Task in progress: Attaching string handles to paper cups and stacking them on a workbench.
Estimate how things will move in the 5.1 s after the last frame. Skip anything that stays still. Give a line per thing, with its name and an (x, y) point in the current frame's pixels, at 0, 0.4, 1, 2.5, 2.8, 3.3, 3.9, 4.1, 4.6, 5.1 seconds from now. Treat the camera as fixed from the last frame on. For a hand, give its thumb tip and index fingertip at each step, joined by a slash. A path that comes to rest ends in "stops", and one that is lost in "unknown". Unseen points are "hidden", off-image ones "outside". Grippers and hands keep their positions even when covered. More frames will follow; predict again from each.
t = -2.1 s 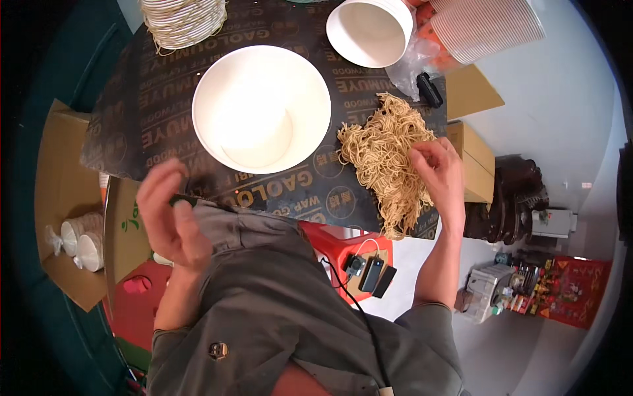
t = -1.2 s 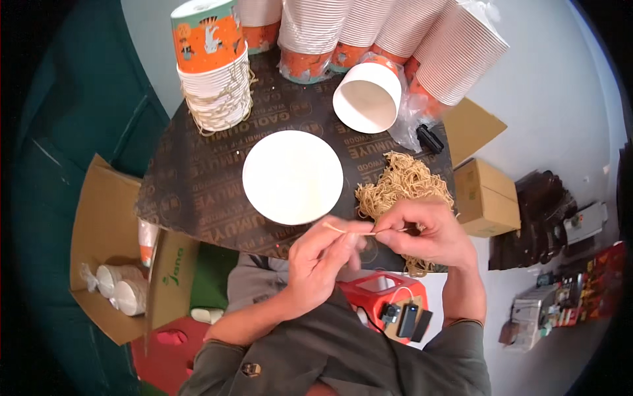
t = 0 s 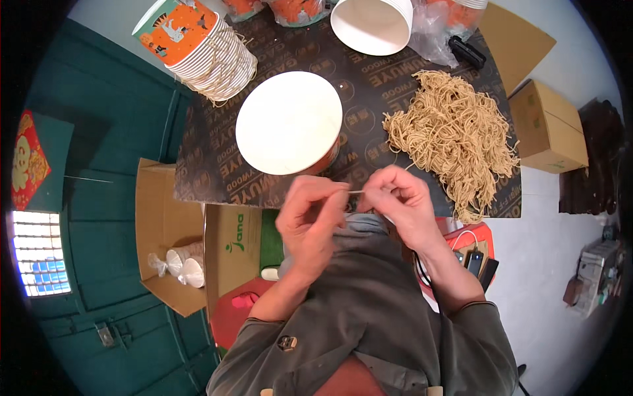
orange paper cup with white interior: (291, 125) (290, 122) (285, 131) (279, 140) (276, 142) (286, 141) (294, 144) (290, 142) (303, 137) (302, 135)
tan string handle: (368, 190) (350, 167) (347, 150) (339, 139) (339, 124) (346, 120) (345, 111) (363, 123) (357, 126) (363, 118)
left hand: (339, 196)/(341, 191) (303, 165)/(304, 154) (319, 158)/(314, 138) (314, 127)/(309, 127) (330, 127)/(327, 119) (341, 132)/(346, 118) (346, 138)/(347, 140) (337, 126)/(340, 132) (354, 117)/(358, 124) (356, 124)/(359, 120)
right hand: (367, 195)/(365, 190) (347, 169)/(353, 163) (348, 149)/(350, 144) (348, 144)/(346, 126) (338, 132)/(341, 130) (351, 119)/(349, 108) (332, 86)/(328, 74) (362, 95)/(367, 84) (364, 133)/(368, 123) (368, 126)/(372, 119)

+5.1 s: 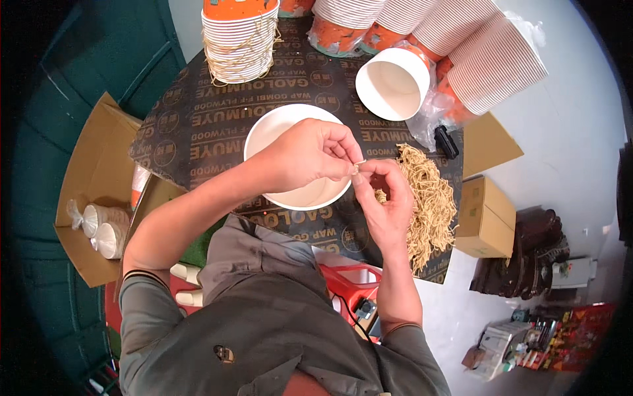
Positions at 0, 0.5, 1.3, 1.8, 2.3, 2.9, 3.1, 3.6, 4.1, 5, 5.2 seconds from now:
orange paper cup with white interior: (299, 157) (296, 153) (298, 149) (303, 147) (300, 147) (308, 147) (309, 148) (309, 148) (310, 149) (316, 154) (315, 161)
tan string handle: (357, 167) (359, 162) (352, 157) (315, 115) (325, 128) (330, 123) (332, 123) (336, 126) (350, 125) (355, 122) (358, 123)
left hand: (352, 171)/(354, 168) (350, 164)/(356, 153) (344, 157)/(351, 150) (343, 157)/(344, 151) (344, 160)/(350, 155) (353, 164)/(351, 162) (358, 161)/(355, 161) (352, 144)/(352, 145) (368, 160)/(366, 154) (361, 172)/(362, 155) (366, 172)/(371, 149)
right hand: (357, 175)/(362, 171) (353, 168)/(356, 169) (350, 166)/(343, 155) (275, 27)/(272, 22) (368, 156)/(351, 153) (369, 161)/(359, 163) (369, 161)/(358, 165) (361, 176)/(351, 181) (367, 179)/(371, 172) (361, 189)/(370, 184) (365, 186)/(374, 181)

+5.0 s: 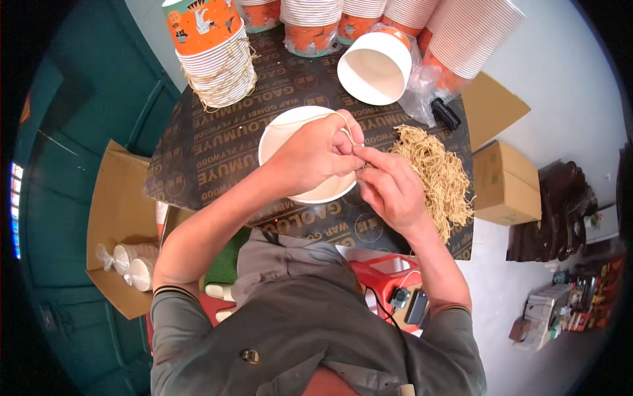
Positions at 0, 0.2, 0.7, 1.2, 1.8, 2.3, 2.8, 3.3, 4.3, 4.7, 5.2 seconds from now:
orange paper cup with white interior: (309, 155) (309, 162) (302, 156) (305, 164) (302, 170) (316, 177) (306, 168) (291, 177) (290, 181) stops
tan string handle: (338, 116) (341, 116) (349, 129) (352, 130) (370, 149) (375, 157) (375, 157) (353, 171) (356, 178) (355, 184) (354, 186)
left hand: (355, 163)/(354, 146) (360, 162)/(361, 138) (345, 168)/(371, 124) (348, 162)/(364, 139) (393, 129)/(390, 130) (359, 179)/(359, 170) (360, 173)/(352, 170) (344, 179)/(335, 177) (343, 193)/(336, 185) (349, 188)/(343, 182) (347, 188)/(343, 178)
right hand: (361, 179)/(366, 173) (364, 176)/(369, 169) (356, 175)/(360, 165) (357, 168)/(363, 161) (362, 174)/(362, 169) (369, 170)/(372, 166) (364, 169)/(370, 164) (354, 188)/(357, 184) (357, 185)/(357, 178) (351, 193)/(353, 183) (358, 188)/(352, 186)

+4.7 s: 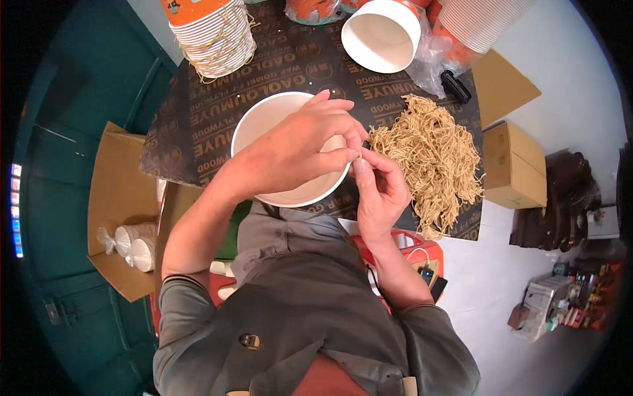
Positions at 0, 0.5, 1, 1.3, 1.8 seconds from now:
tan string handle: (360, 153) (359, 156) (353, 162) (348, 172) (348, 168)
left hand: (353, 157)/(347, 150) (351, 157)/(347, 146) (341, 159)/(349, 148) (345, 160)/(350, 150) (334, 153)/(337, 143)
right hand: (356, 163)/(358, 152) (363, 158)/(357, 156) (367, 153)/(355, 156) (365, 153)/(354, 157) (360, 163)/(352, 147)

